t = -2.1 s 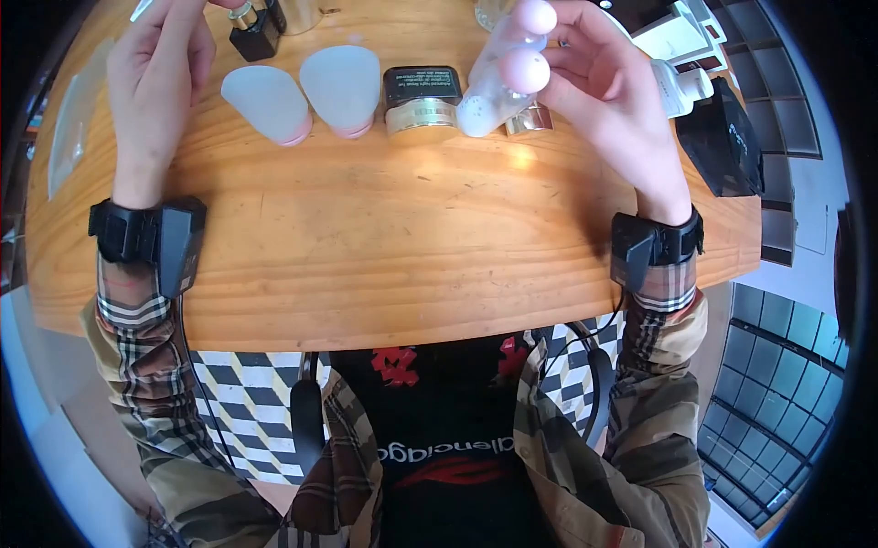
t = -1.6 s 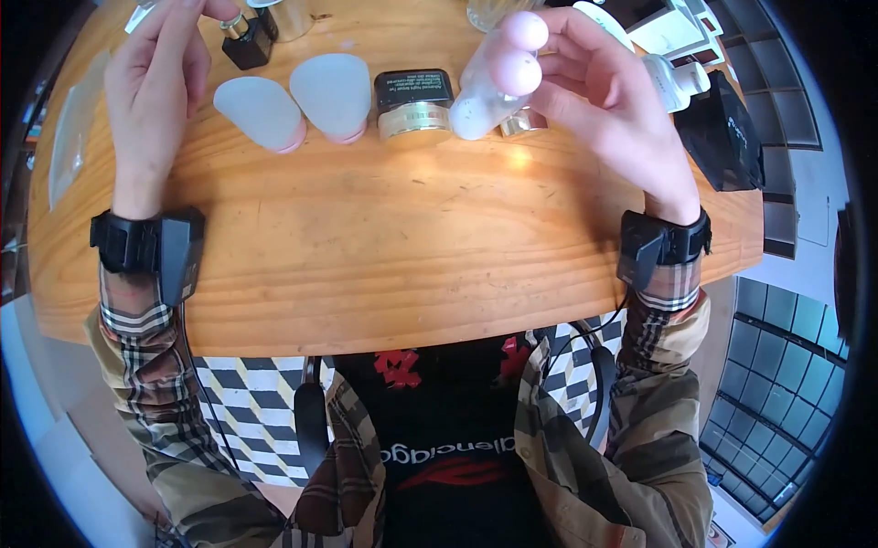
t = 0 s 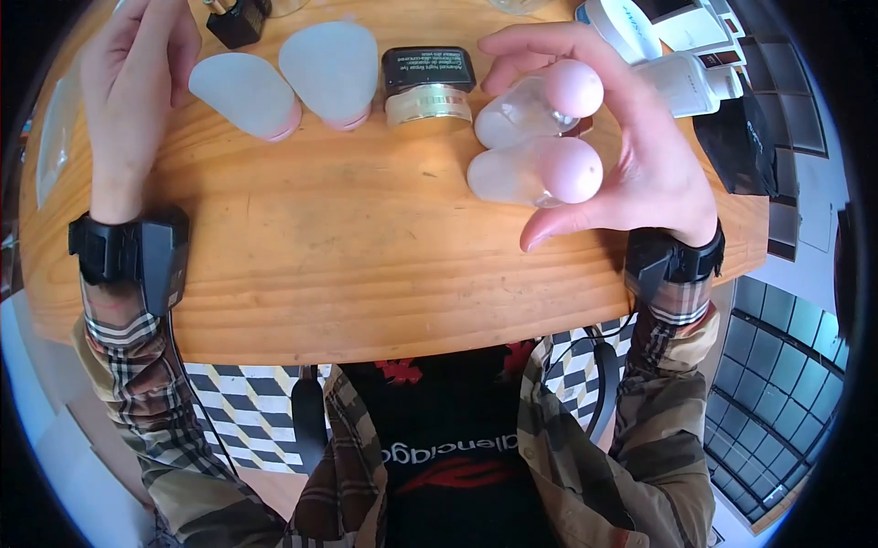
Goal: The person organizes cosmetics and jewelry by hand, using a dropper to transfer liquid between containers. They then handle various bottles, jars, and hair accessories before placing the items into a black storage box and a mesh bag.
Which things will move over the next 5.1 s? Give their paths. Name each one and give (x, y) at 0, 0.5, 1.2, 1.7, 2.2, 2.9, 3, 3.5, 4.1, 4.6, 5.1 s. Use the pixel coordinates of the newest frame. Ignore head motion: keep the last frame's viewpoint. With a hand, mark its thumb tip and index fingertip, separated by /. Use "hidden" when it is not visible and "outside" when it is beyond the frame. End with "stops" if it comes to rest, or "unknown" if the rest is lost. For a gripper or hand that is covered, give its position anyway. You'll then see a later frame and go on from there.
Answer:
clear bottle with pink cap: (532, 173) (532, 173) (532, 173) (511, 168) (321, 68) (143, 34) (151, 29) (142, 14) stops
clear bottle with pink cap: (538, 105) (538, 105) (542, 105) (557, 80) (547, 116) (533, 108) (533, 113) (501, 125) (503, 134) (316, 40) (151, 9)
left hand: outside outside (407, 192)/(481, 135) (466, 217)/(557, 198) (292, 131)/(354, 44) unknown
right hand: (532, 254)/(486, 45) (525, 226)/(495, 51) (598, 119)/(564, 47) (576, 119)/(556, 48) (565, 79)/(557, 31) (568, 69)/(569, 31) (566, 77)/(567, 38) (556, 142)/(572, 58) (515, 162)/(559, 90) (565, 137)/(558, 70) (551, 133)/(555, 89)

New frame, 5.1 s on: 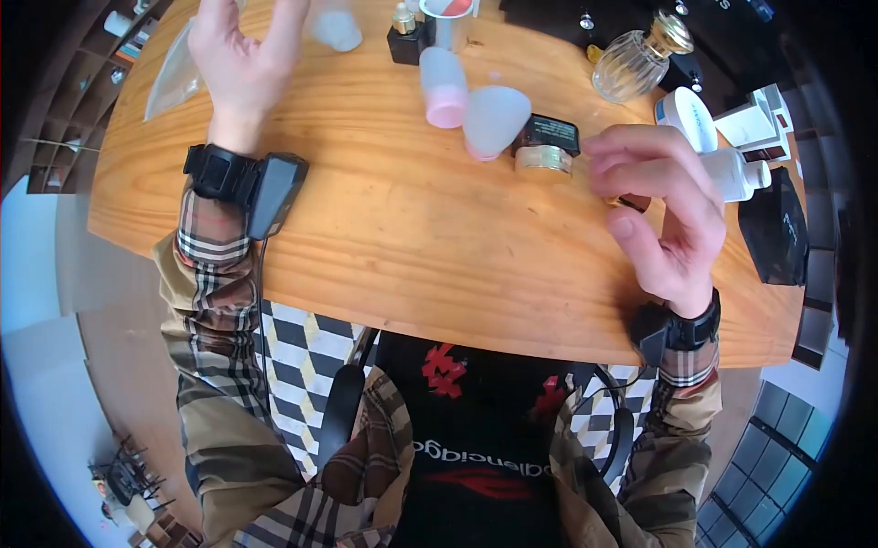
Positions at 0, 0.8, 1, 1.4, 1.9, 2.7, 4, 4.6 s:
clear bottle with pink cap: (340, 26) (377, 34) (375, 38) (377, 37) (376, 34) stops
frosted squeeze tube with pink cap: (443, 86) (443, 86) (443, 86) (443, 86) (443, 86) (415, 118) (212, 1) (286, 11)
left hand: outside outside outside outside (421, 85)/(431, 66) (425, 57)/(413, 57) (185, 0)/outside (308, 21)/(276, 2)
right hand: (599, 213)/(607, 186) (588, 212)/(599, 189) (588, 214)/(597, 191) (585, 211)/(596, 189) (591, 190)/(603, 178) (611, 183)/(617, 171) stops

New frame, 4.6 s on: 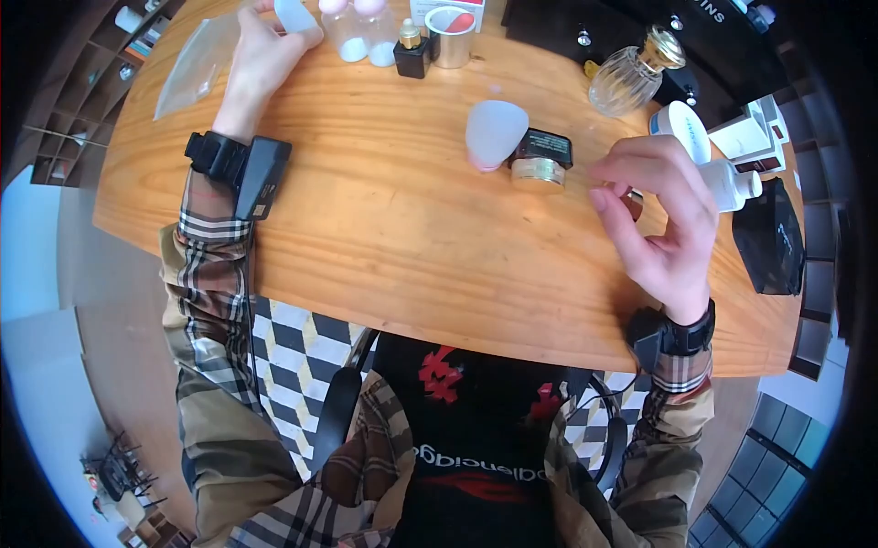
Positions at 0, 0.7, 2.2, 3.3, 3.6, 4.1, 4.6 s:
frosted squeeze tube with pink cap: (295, 16) (318, 31) stops
frosted squeeze tube with pink cap: (495, 134) (495, 134) hidden (275, 35) (275, 35) (283, 37) (296, 40)
left hand: (315, 27)/(285, 7) (335, 58)/outside outside (271, 29)/(268, 14) (270, 37)/(272, 20) (363, 35)/(373, 4) (471, 149)/(524, 136)
right hand: (598, 187)/(602, 171) (590, 190)/(592, 180) (593, 185)/(595, 175) (595, 177)/(597, 169) (593, 176)/(597, 170) (588, 188)/(591, 156) (575, 203)/(585, 156)

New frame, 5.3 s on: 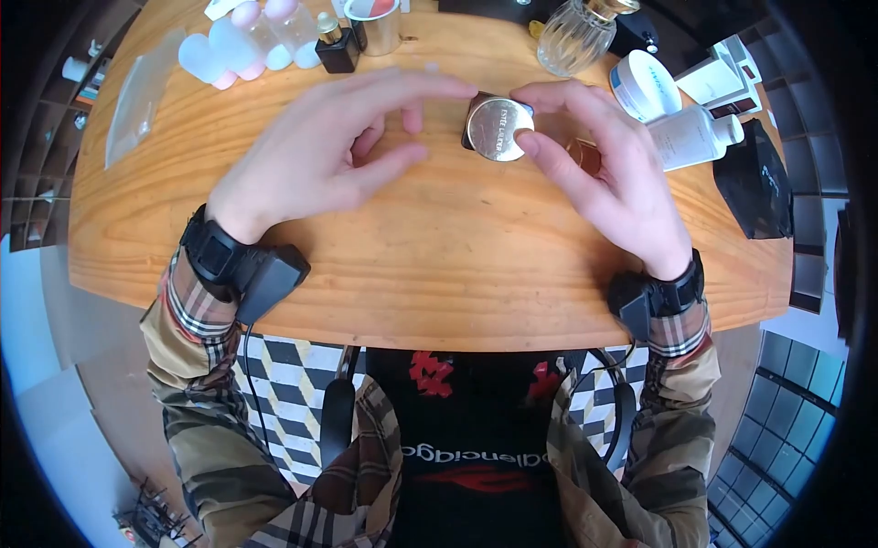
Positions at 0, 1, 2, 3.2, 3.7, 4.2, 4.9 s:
dark cream jar with gold lid: (497, 127) (499, 118) (495, 129) (495, 129) (486, 117) (492, 34) (492, 20)
small gold cap: (584, 156) (584, 156) (582, 173) (519, 99) (498, 82) outside outside
ribbed glass perfume bottle with gold top: (579, 36) (579, 36) (579, 36) (579, 36) (579, 36) (579, 36) (601, 25)
left hand: (410, 151)/(465, 92) (405, 150)/(453, 100) (400, 146)/(436, 102) (396, 91)/(411, 71) (395, 88)/(410, 70) (391, 84)/(397, 86) (475, 44)/(482, 50)
right hand: (530, 141)/(535, 103) (532, 133)/(539, 109) (591, 195)/(564, 141) (554, 149)/(580, 144) (516, 196)/(509, 162) (506, 151)/(504, 98) (603, 75)/(651, 23)

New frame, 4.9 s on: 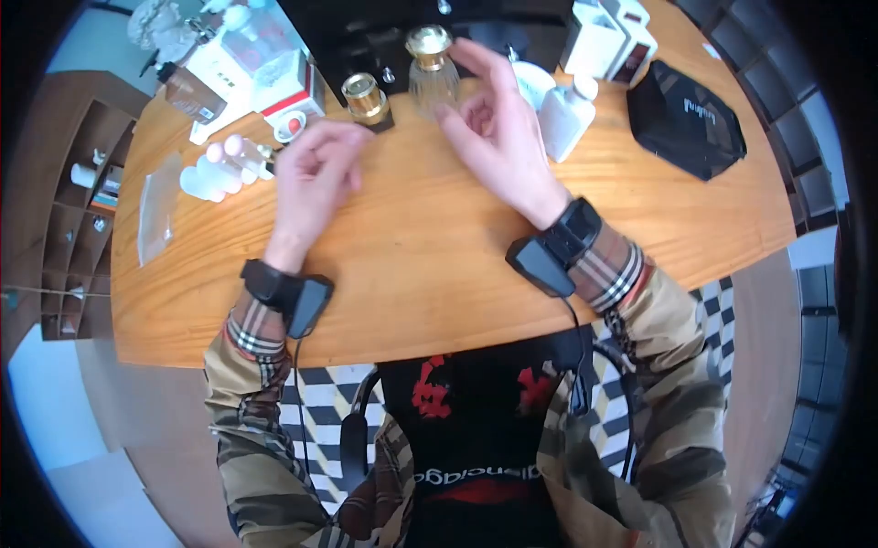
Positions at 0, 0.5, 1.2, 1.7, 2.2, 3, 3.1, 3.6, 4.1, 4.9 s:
ribbed glass perfume bottle with gold top: (434, 75) (412, 90) (394, 119) (361, 126) (347, 117) stops
bunch of yellow hair ties: (432, 87) (432, 87) (432, 87) (432, 87) (421, 104) (436, 126) (425, 143) (440, 147) (443, 140) (418, 147)
left hand: (353, 136)/(365, 135) (398, 142)/(386, 104) (406, 153)/(374, 120) (370, 151)/(348, 126) (329, 127)/(303, 101) (393, 176)/(390, 136) (404, 174)/(389, 133) (373, 176)/(380, 172) (370, 162)/(377, 163) (388, 164)/(382, 152)
right hand: (444, 115)/(468, 49) (438, 129)/(443, 66) (451, 131)/(436, 97) (448, 141)/(432, 104) (440, 147)/(423, 108) (437, 142)/(428, 127) (427, 156)/(417, 141) (444, 150)/(439, 135) (444, 136)/(438, 121) (465, 106)/(468, 67)

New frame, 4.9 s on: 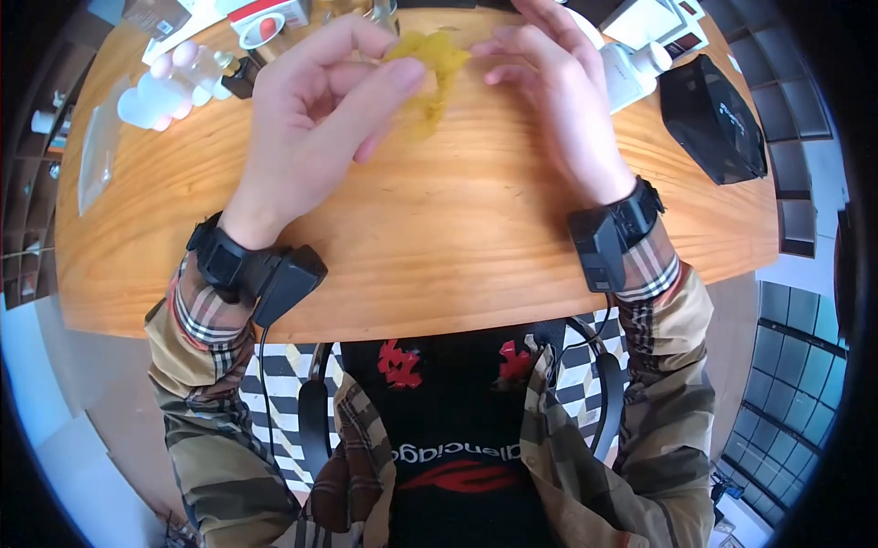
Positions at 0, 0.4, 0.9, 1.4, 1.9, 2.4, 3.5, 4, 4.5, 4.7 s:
bunch of yellow hair ties: (429, 71) (433, 74) (437, 85) (442, 85) (440, 89) hidden (447, 101) (454, 101) (447, 71) (452, 52)
black storage box drawer: outside outside outside outside (534, 0) (532, 4) outside outside outside outside
left hand: (413, 77)/(403, 59) (422, 80)/(403, 71) (421, 93)/(404, 80) (428, 97)/(409, 88) (427, 99)/(408, 88) unknown
right hand: (511, 33)/outside (514, 33)/outside (536, 23)/outside (531, 25)/outside (536, 22)/outside (556, 24)/(554, 6) (557, 9)/outside (583, 9)/outside (481, 46)/(466, 44) (453, 73)/(456, 49)

